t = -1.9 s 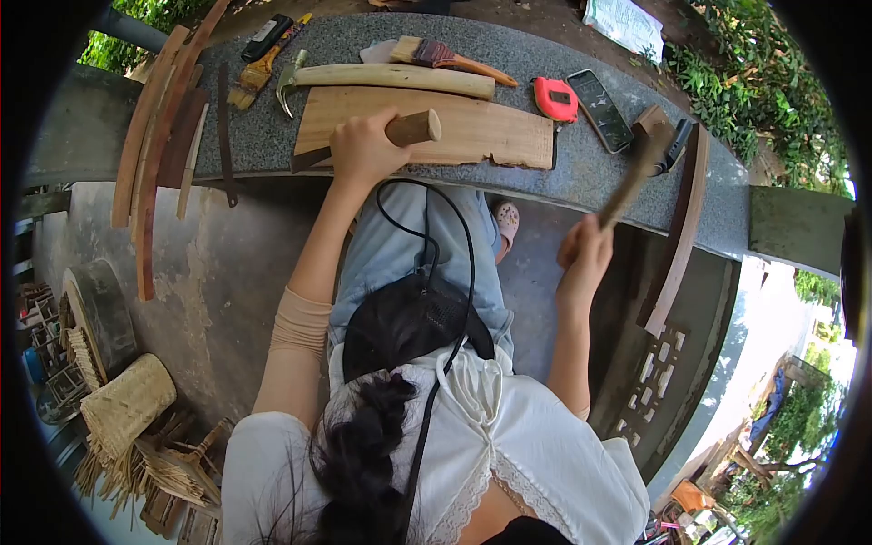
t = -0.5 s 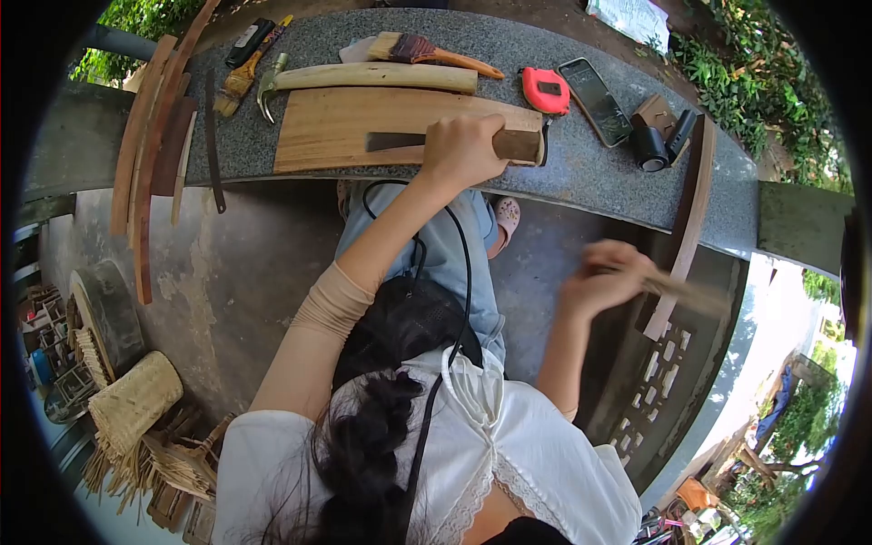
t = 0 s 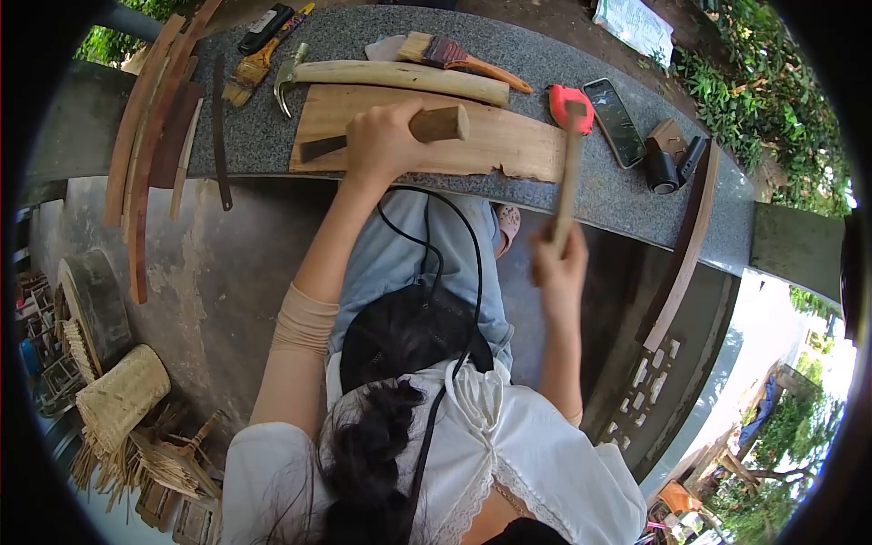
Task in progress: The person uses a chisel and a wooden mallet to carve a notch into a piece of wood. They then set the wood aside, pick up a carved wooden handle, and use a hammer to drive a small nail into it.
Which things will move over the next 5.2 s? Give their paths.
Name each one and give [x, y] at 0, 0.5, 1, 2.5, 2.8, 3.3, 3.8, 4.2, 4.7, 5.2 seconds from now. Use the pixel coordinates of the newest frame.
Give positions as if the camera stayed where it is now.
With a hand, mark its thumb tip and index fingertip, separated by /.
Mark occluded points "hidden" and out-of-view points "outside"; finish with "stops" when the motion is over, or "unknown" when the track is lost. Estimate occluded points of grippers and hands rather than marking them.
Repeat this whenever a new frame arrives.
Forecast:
chisel with wooden handle: [384, 136] [440, 121] [570, 193] [412, 112] [591, 195] [516, 151] [408, 121] [362, 119] [522, 144] [562, 158]
wooden stick mallet: [567, 188] [636, 219] [738, 342] [654, 231] [680, 288] [632, 234] [698, 270] [683, 244] [664, 257] [751, 337]
left hand: [435, 134]/[425, 116] [495, 137]/[490, 101] [600, 221]/[604, 211] [465, 119]/[461, 98] [613, 225]/[618, 212] [561, 178]/[560, 164] [458, 129]/[454, 108] [411, 117]/[405, 96] [565, 170]/[568, 151] [598, 183]/[600, 172]
right hand: [574, 224]/[582, 229] [594, 241]/[599, 244] [734, 328]/[721, 332] [605, 242]/[610, 249] [652, 293]/[654, 299] [622, 277]/[626, 279] [650, 243]/[645, 254] [607, 209]/[612, 218] [616, 271]/[626, 274] [732, 319]/[722, 321]

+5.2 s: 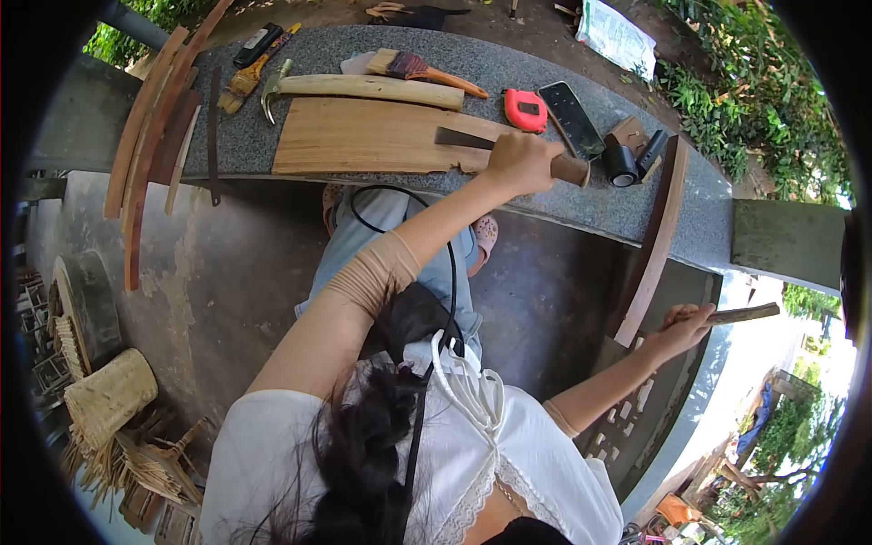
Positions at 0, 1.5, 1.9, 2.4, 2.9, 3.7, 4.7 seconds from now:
chisel with wooden handle: [514, 154] [432, 129] [534, 171] [430, 127] [365, 115] [542, 183] [453, 124]
wooden stick mallet: [726, 317] [593, 221] [693, 309] [669, 254] [461, 145] [667, 269] [582, 177]
left hand: [550, 175]/[551, 165] [477, 139]/[477, 121] [562, 202]/[563, 191] [480, 146]/[467, 125] [408, 119]/[401, 101] [565, 212]/[569, 202] [499, 143]/[495, 126]
right hand: [702, 301]/[692, 303] [572, 247]/[564, 258] [680, 315]/[665, 311] [625, 232]/[608, 243] [470, 193]/[470, 195] [637, 275]/[632, 284] [573, 217]/[574, 224]

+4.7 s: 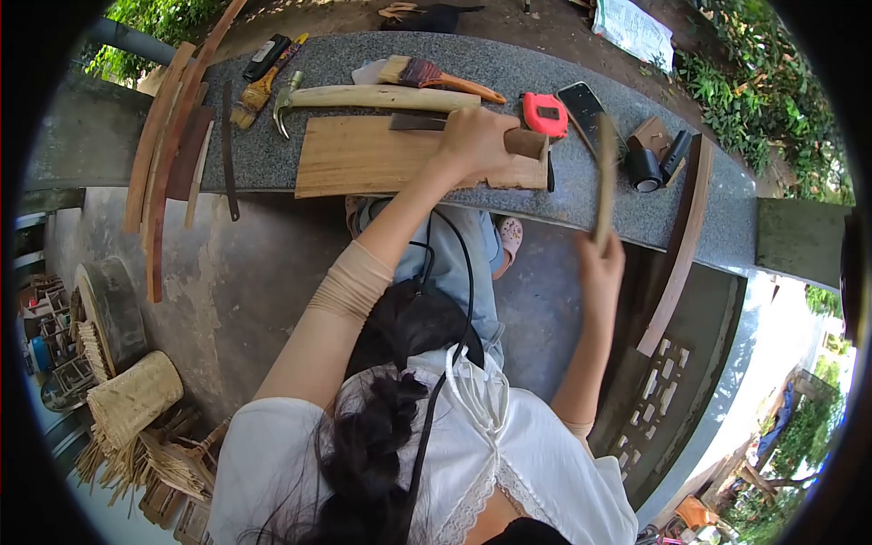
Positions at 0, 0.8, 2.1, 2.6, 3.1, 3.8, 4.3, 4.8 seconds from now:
chisel with wooden handle: [470, 134] [381, 116] [473, 144] [393, 126] [343, 123] [571, 193] [484, 161] [371, 153]
wooden stick mallet: [605, 187] [637, 165] [710, 293] [483, 171] [521, 187] [728, 380] [622, 271] [611, 215]
left hand: [518, 151]/[513, 134] [421, 120]/[421, 95] [532, 172]/[521, 144] [435, 124]/[427, 108] [396, 112]/[385, 101] [604, 219]/[602, 211] [535, 176]/[527, 150] [418, 147]/[410, 133]
right hand: [596, 228]/[596, 236] [571, 168]/[569, 181] [657, 274]/[652, 281] [503, 230]/[501, 228] [495, 238]/[498, 245] [725, 375]/[709, 362] [630, 287]/[610, 279] [587, 252]/[563, 258]

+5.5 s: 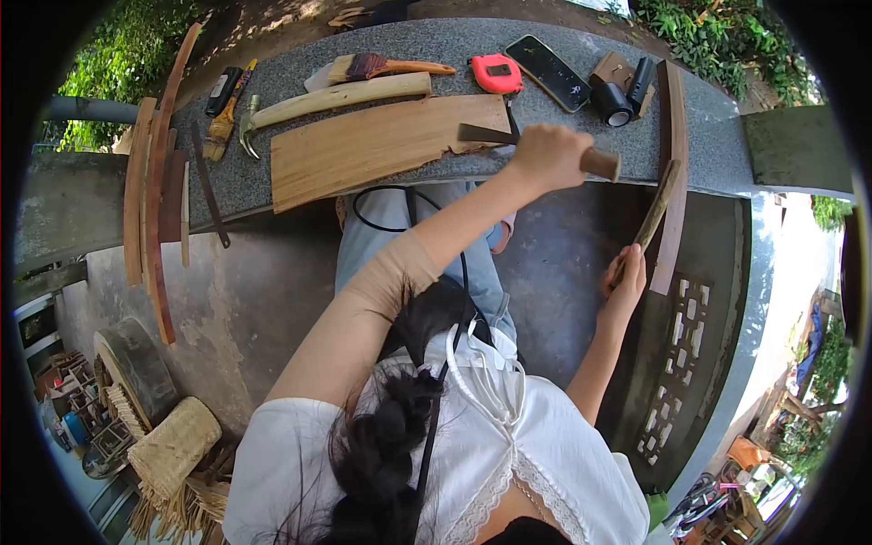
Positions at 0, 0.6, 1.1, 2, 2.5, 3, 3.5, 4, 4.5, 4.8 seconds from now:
chisel with wooden handle: [540, 149] [441, 136] [346, 151] [505, 138] [518, 143] [375, 151] [313, 166] [480, 150] [498, 148] [443, 158]
wooden stick mallet: [650, 222] [569, 170] [635, 180] [609, 189] [719, 268] [523, 149] [600, 156] [624, 202] [683, 260] [695, 252]
left hand: [576, 163]/[572, 152] [490, 139]/[483, 123] [386, 140]/[375, 122] [546, 149]/[543, 135] [557, 151]/[554, 141] [420, 135]/[404, 121] [344, 145]/[330, 134] [522, 157]/[517, 139] [537, 154]/[532, 141] [486, 155]/[478, 143]
right hand: [640, 246]/[623, 255] [595, 209]/[593, 219] [572, 176]/[561, 199] [608, 221]/[587, 238] [687, 243]/[667, 245] [561, 189]/[554, 210] [524, 167]/[515, 183] [600, 226]/[599, 243] [655, 239]/[638, 253] [644, 220]/[630, 238]

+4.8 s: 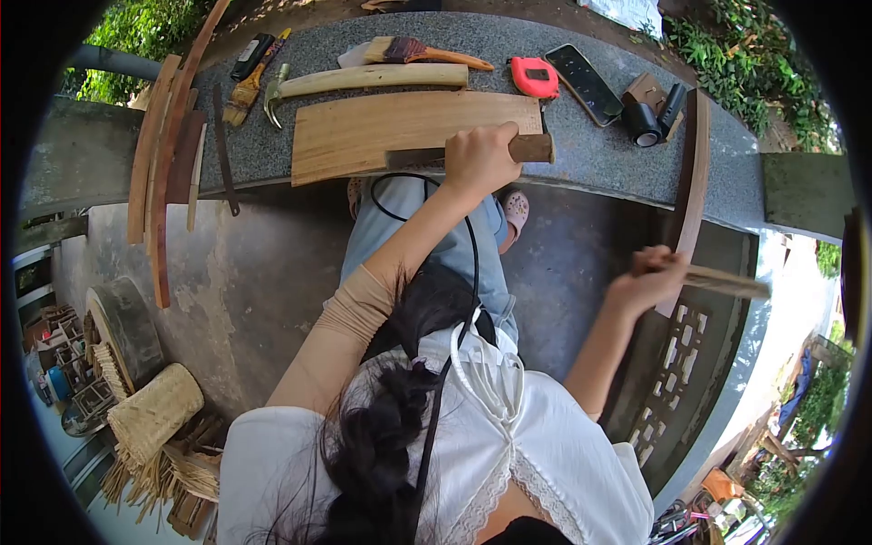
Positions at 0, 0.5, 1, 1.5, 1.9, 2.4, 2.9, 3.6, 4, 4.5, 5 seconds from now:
chisel with wooden handle: [471, 153] [391, 146] [359, 145] [376, 87] [465, 39] [461, 32] stops
wooden stick mallet: [707, 279] [540, 174] [467, 179] [605, 215] [596, 198] [591, 152] stops
wide notched wooden plank: [414, 131] [414, 131] [414, 131] [414, 131] [414, 131] [414, 131] [414, 131] [369, 138] [301, 149] [388, 99] [425, 110]
left hand: [516, 155]/[510, 143] [439, 144]/[425, 127] [390, 137]/[375, 118] [431, 80]/[412, 56] [514, 62]/[520, 30] [471, 44]/[470, 22] [276, 177]/[290, 193] [250, 196]/[280, 188] [183, 245]/[210, 232] [136, 198]/[139, 202] [152, 189]/[152, 192]
right hand: [662, 242]/[646, 257] [540, 218]/[539, 236] [473, 213]/[473, 218] [573, 246]/[573, 258] [581, 237]/[589, 246] [600, 195]/[624, 181] [640, 195]/[657, 184] [516, 152]/[515, 143] [361, 152]/[338, 159] [407, 109]/[408, 104] [454, 126]/[463, 116]

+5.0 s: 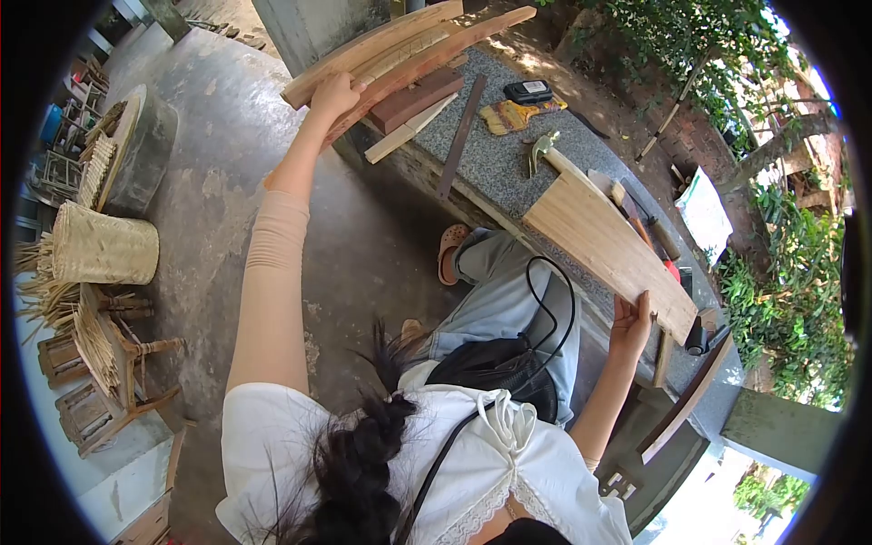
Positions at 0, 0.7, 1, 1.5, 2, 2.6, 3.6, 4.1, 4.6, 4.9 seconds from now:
wide notched wooden plank: [612, 256] [497, 122] [395, 65] [376, 75] stops
carved wooden handle strip: [383, 65] [308, 119] [248, 187] [388, 153] [619, 283] [645, 303] stops
claw hammer with pale wooden handle: [585, 183] [585, 183] [585, 183] [585, 183] [585, 183] [585, 183] [623, 268] [620, 366] [619, 383] [618, 383]
left hand: [365, 83]/[353, 84] [227, 195]/[232, 175] [192, 275]/[189, 254] [296, 214]/[299, 194] [582, 263]/[592, 252] [592, 230]/[607, 207] [620, 249]/[645, 247] [652, 234]/[660, 227] [580, 197]/[581, 192] [583, 197]/[582, 193]
right hand: [645, 293]/[642, 285] [561, 110]/[545, 117] [461, 38]/[456, 50] [552, 131]/[537, 117] [660, 366]/[659, 358] [642, 337]/[638, 331] [649, 333]/[678, 315] [618, 377]/[629, 366] [625, 375]/[622, 377] [624, 372]/[616, 380]

